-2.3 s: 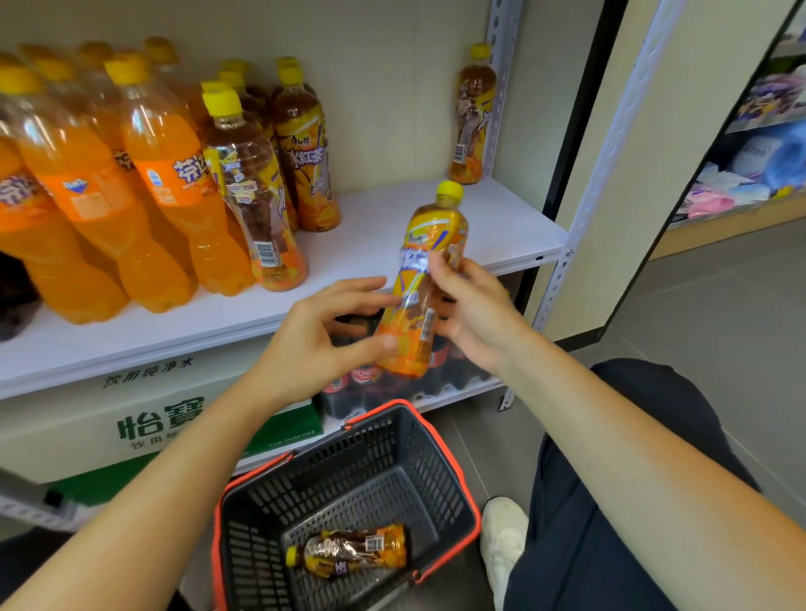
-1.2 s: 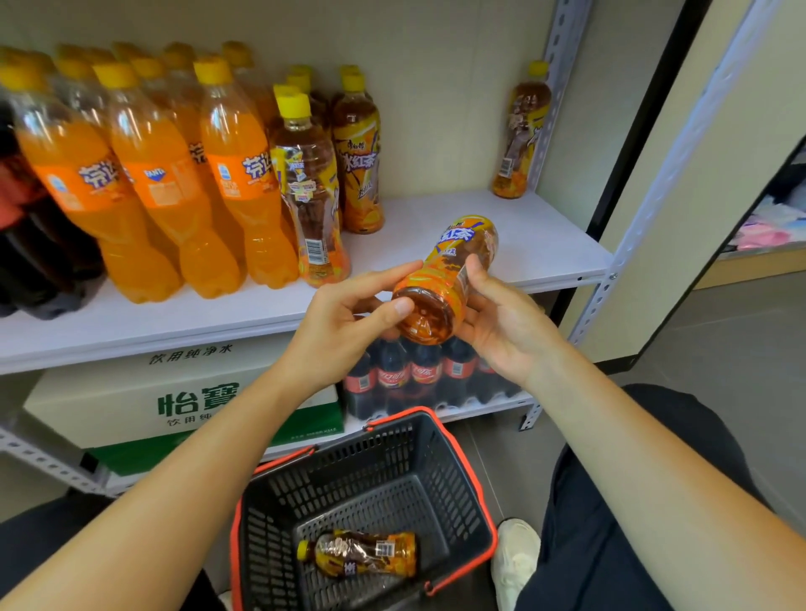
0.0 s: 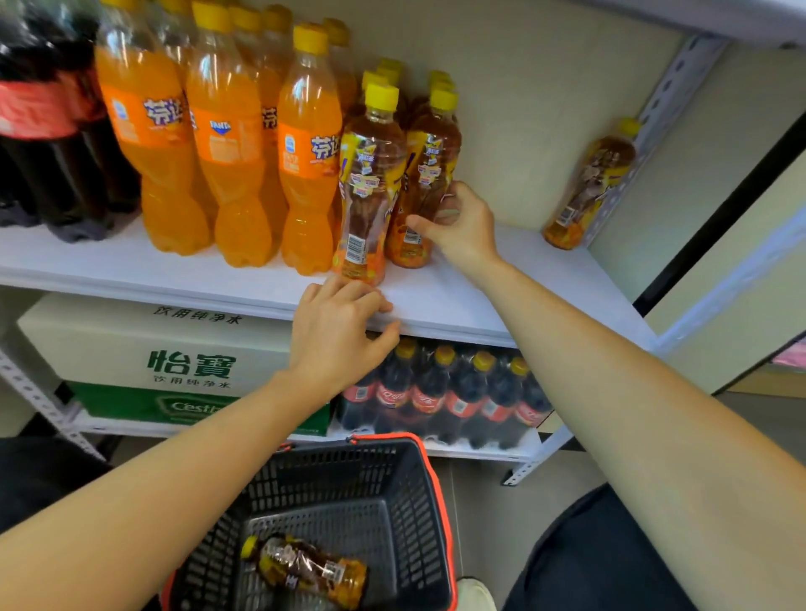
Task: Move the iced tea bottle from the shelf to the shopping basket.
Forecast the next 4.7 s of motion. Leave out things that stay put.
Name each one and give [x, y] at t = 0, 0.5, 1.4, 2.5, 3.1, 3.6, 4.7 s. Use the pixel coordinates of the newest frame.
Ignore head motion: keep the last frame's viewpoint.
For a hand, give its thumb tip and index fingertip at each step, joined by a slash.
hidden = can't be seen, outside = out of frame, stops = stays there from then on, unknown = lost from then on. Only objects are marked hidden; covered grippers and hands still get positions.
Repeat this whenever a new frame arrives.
iced tea bottle with yellow cap: [592, 186] [592, 186] [565, 204] [417, 329] [450, 339] [464, 350] [449, 405]
left hand: [392, 324]/[381, 314] [447, 329]/[435, 300] [451, 326]/[438, 301] [408, 271]/[417, 290] [442, 313]/[441, 304] [452, 318]/[450, 288] [434, 340]/[428, 343]
right hand: [407, 220]/[434, 196] [541, 253]/[575, 233] [526, 248]/[543, 235] [397, 434]/[438, 341] [429, 413]/[467, 343] [443, 387]/[458, 344] [412, 432]/[448, 356]

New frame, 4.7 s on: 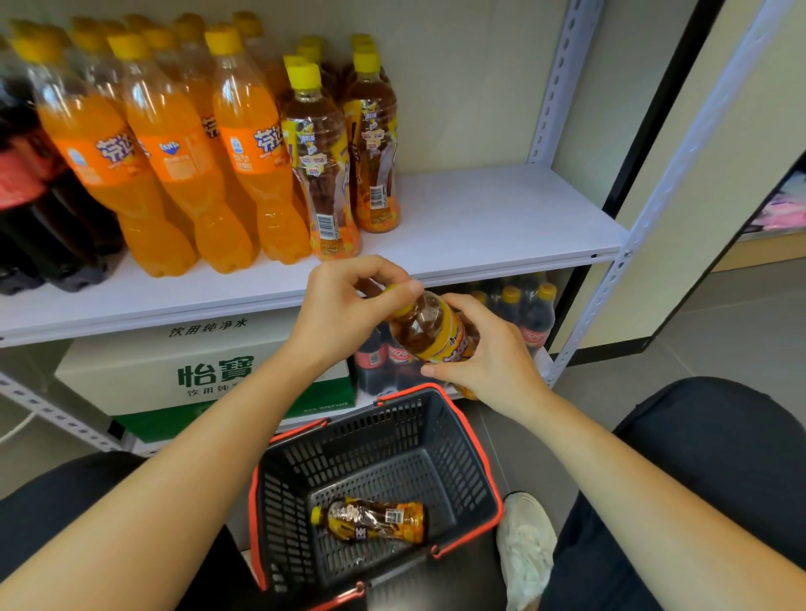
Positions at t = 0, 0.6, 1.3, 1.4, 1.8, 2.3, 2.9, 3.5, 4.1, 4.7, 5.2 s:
iced tea bottle with yellow cap: [435, 331] [438, 343] [434, 303] [434, 302] [448, 288] [450, 277] [450, 264] [412, 164] [384, 172] [374, 163] [371, 167]
left hand: [413, 284]/[409, 289] [404, 282]/[407, 253] [451, 356]/[438, 280] [447, 351]/[437, 284] [414, 322]/[426, 276] [435, 319]/[428, 246] [394, 305]/[403, 260] [331, 246]/[310, 208] [329, 232]/[304, 207] [291, 249]/[250, 210] [297, 84]/[281, 46]
right hand: [418, 369]/[432, 297] [428, 336]/[431, 302] [467, 300]/[463, 280] [457, 305]/[449, 287] [469, 284]/[449, 285] [473, 272]/[444, 273] [453, 262]/[437, 258] [403, 208]/[435, 141] [381, 224]/[392, 183] [353, 224]/[391, 201] [361, 76]/[359, 51]

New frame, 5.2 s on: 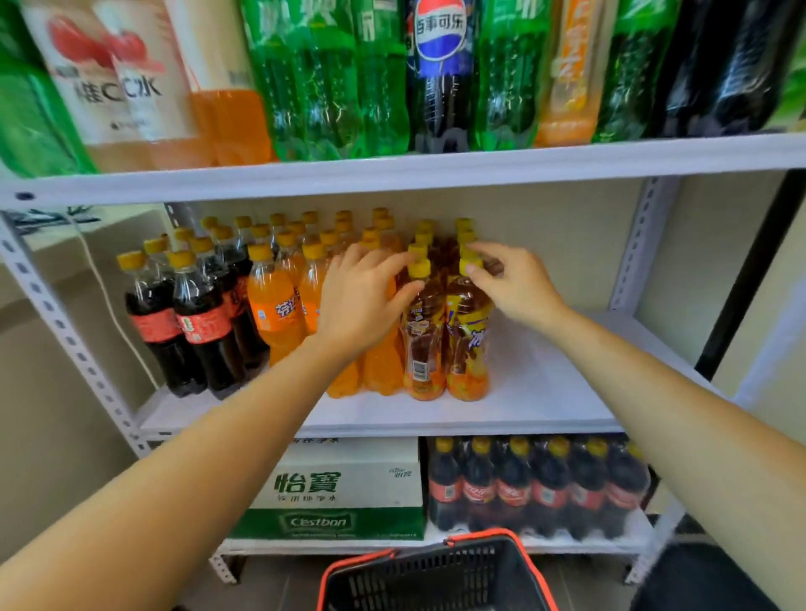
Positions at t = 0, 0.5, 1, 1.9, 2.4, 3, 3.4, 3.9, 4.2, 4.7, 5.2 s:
orange Fanta bottle: [383, 334] [383, 334] [383, 334] [376, 318] [374, 317] [363, 319] stops
Coca-Cola bottle with yellow cap: [205, 325] [205, 325] [205, 325] [205, 325] [205, 325] [205, 325] [205, 325] [210, 326] [215, 326] [212, 330] [225, 323]
left hand: [421, 279]/[411, 252] [426, 266]/[427, 259] [326, 261]/[318, 237] [335, 251]/[315, 245] [317, 250]/[321, 231] [254, 261]/[261, 239] [149, 268]/[160, 249] [135, 263]/[148, 252] [138, 264]/[147, 253] stops
right hand: [466, 267]/[465, 247] [469, 273]/[474, 257] [415, 281]/[413, 255] [361, 257]/[365, 236] [362, 258]/[365, 235] [311, 260]/[305, 237] [198, 279]/[192, 242] [171, 268]/[180, 241] [195, 262]/[198, 248] [181, 274]/[181, 252] [193, 267]/[201, 247]

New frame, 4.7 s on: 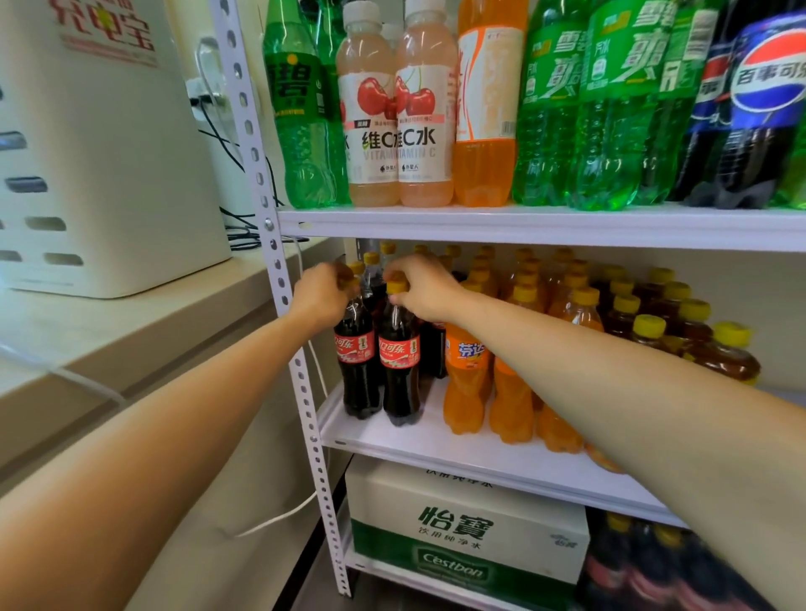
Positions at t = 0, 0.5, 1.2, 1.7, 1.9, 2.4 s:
left hand: [356, 285]/[350, 276] [354, 286]/[354, 273] [367, 354]/[331, 312] [394, 397]/[338, 349] [391, 398]/[338, 349] [449, 403]/[430, 377]
right hand: [388, 299]/[387, 277] [399, 293]/[403, 274] [385, 293]/[393, 278] [385, 294]/[401, 281] [395, 303]/[395, 270] [526, 335]/[516, 284]

